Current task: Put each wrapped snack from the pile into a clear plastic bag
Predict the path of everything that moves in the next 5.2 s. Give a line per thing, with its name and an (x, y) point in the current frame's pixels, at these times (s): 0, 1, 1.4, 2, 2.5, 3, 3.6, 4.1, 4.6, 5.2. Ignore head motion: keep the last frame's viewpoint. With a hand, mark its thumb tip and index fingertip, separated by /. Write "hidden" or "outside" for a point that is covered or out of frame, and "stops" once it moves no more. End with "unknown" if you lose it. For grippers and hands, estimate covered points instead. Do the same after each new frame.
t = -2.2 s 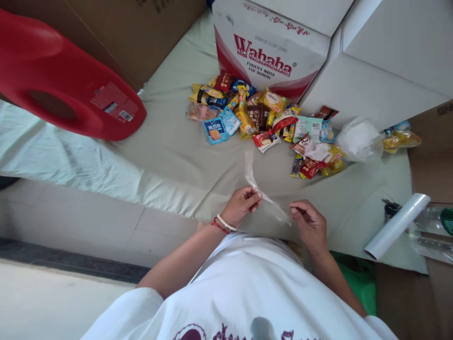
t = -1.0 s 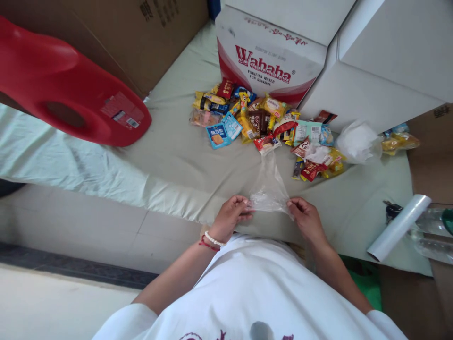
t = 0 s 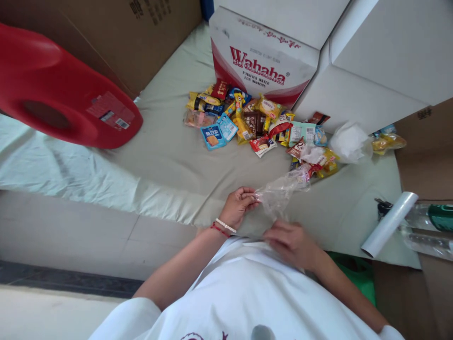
clear plastic sheet: (282, 191) (266, 193) (249, 196) (253, 195) (249, 195) (224, 200) (246, 195) (256, 200) (245, 199) (245, 195)
red and white snack packet: (263, 145) (263, 145) (263, 145) (263, 145) (263, 145) (263, 145) (263, 145) (262, 145) (257, 167) (250, 197)
left hand: (260, 197)/(255, 192) (236, 189)/(230, 191) (212, 194)/(201, 187) (230, 169)/(230, 176) (228, 188)/(230, 189) (205, 203)/(206, 197) (240, 194)/(245, 182) (237, 216)/(241, 185) (232, 212)/(237, 180) (214, 223)/(221, 218)
right hand: (276, 232)/(267, 233) (284, 193)/(284, 190) (286, 187)/(287, 189) (287, 185)/(289, 185) (257, 220)/(252, 214) (250, 214)/(243, 201) (258, 219)/(245, 209) (275, 156)/(265, 141) unknown

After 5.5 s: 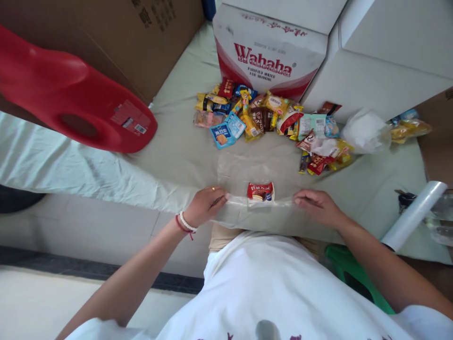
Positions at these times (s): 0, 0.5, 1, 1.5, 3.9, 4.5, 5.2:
clear plastic sheet: (258, 187) (259, 182) (249, 188) (264, 188) hidden (397, 120) (397, 120)
red and white snack packet: (260, 194) (260, 194) (254, 188) (257, 187) hidden (397, 120) (397, 120)
clear plastic sheet: (325, 146) (325, 146) (325, 146) (325, 146) (325, 146) (283, 177) (273, 182)
left hand: (228, 196)/(227, 202) (232, 179)/(219, 164) (224, 184)/(224, 180) (255, 190)/(263, 187) (233, 199)/(237, 196) (242, 195)/(242, 186) (256, 178)/(250, 183)
right hand: (294, 200)/(292, 204) (261, 160)/(259, 149) (260, 190)/(252, 191) (263, 207)/(250, 204) unknown

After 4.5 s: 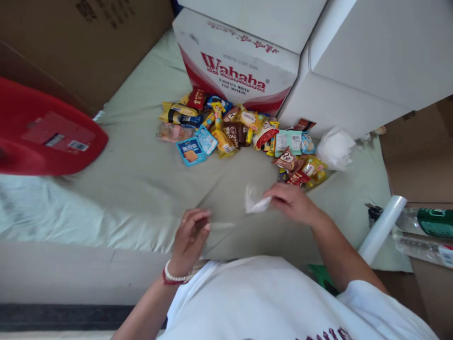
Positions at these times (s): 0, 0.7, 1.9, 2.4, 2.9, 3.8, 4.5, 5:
clear plastic sheet: (257, 201) (244, 209) (239, 226) (230, 233) (246, 220) (240, 222) (251, 226) (232, 229)
left hand: (208, 227)/(210, 214) (225, 206)/(220, 210) (215, 207)/(216, 210) (207, 200)/(210, 205) (244, 218)/(238, 218) (208, 216)/(214, 217) (234, 197)/(247, 205) (179, 190)/(202, 190)
right hand: (271, 198)/(264, 200) (260, 219)/(263, 219) (265, 213)/(268, 216) (243, 227)/(245, 229) (262, 225)/(260, 217) (260, 203)/(263, 205) (269, 210)/(272, 204) (271, 203)/(274, 201)

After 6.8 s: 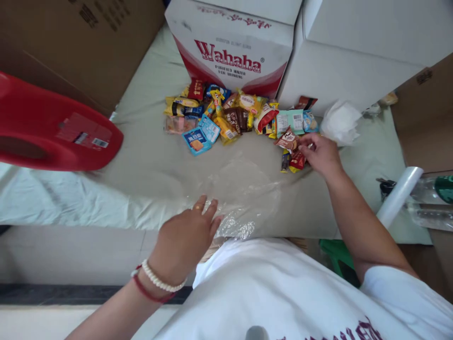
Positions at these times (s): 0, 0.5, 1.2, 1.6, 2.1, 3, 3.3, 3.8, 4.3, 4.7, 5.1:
clear plastic sheet: (244, 196) (244, 196) (244, 196) (246, 194) (251, 188) (243, 182) (243, 188) (257, 188) (258, 182) (251, 187) hidden
brown and white snack packet: (288, 141) (284, 171) (252, 183) (255, 185) (255, 185) (253, 188) (253, 187) (257, 183) (256, 181) (253, 186) hidden
left hand: (223, 216)/(220, 205) (248, 177)/(246, 160) (215, 194)/(205, 174) (223, 228)/(227, 223) (219, 180)/(218, 183) (245, 187)/(244, 182) (222, 186)/(220, 184) (263, 198)/(267, 186) (262, 205)/(269, 196) (257, 197)/(253, 185) (253, 209)/(260, 203)
right hand: (295, 146)/(296, 141) (280, 182)/(280, 162) (254, 189)/(246, 176) (287, 222)/(281, 210) (288, 175)/(289, 181) (254, 179)/(250, 179) (261, 201)/(242, 200) (273, 208)/(267, 207) (268, 184)/(265, 182) (257, 179)/(253, 177) unknown

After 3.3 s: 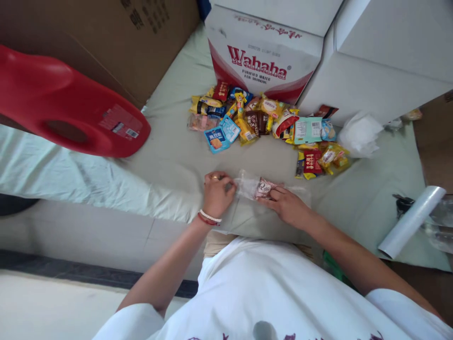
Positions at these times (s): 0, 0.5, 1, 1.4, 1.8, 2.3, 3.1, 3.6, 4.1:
clear plastic sheet: (260, 189) (275, 190) (275, 184) (269, 188) hidden hidden (400, 123) stops
brown and white snack packet: (266, 189) (271, 185) (271, 184) (269, 188) hidden hidden (400, 123) stops
clear plastic sheet: hidden hidden hidden hidden hidden hidden (359, 135) (357, 133) (295, 178)
left hand: (237, 184)/(234, 182) (276, 201)/(281, 190) (274, 208)/(281, 200) (271, 199)/(268, 187) (268, 211)/(274, 206) (219, 204)/(221, 201) (217, 206)/(222, 201) (217, 207)/(222, 202) (254, 199)/(254, 192)
right hand: (273, 204)/(255, 200) (286, 211)/(279, 210) (282, 188)/(279, 185) (273, 181)/(268, 179) unknown

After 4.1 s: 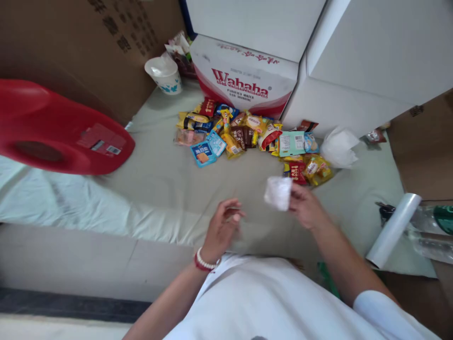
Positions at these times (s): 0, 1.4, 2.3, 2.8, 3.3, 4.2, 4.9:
clear plastic sheet: (278, 193) (244, 206) (241, 203) (249, 199) (229, 195) (253, 186) (243, 196)
left hand: (238, 215)/(239, 207) (219, 208)/(215, 209) (230, 210)/(237, 193) (226, 196)/(228, 201) (207, 195)/(208, 205) (237, 204)/(241, 187) (215, 214)/(224, 200)
right hand: (283, 195)/(283, 191) (271, 189)/(276, 190) (254, 201)/(261, 203) (290, 177)/(297, 177) (250, 193)/(254, 189) (263, 212)/(254, 199) (259, 137)/(268, 117)

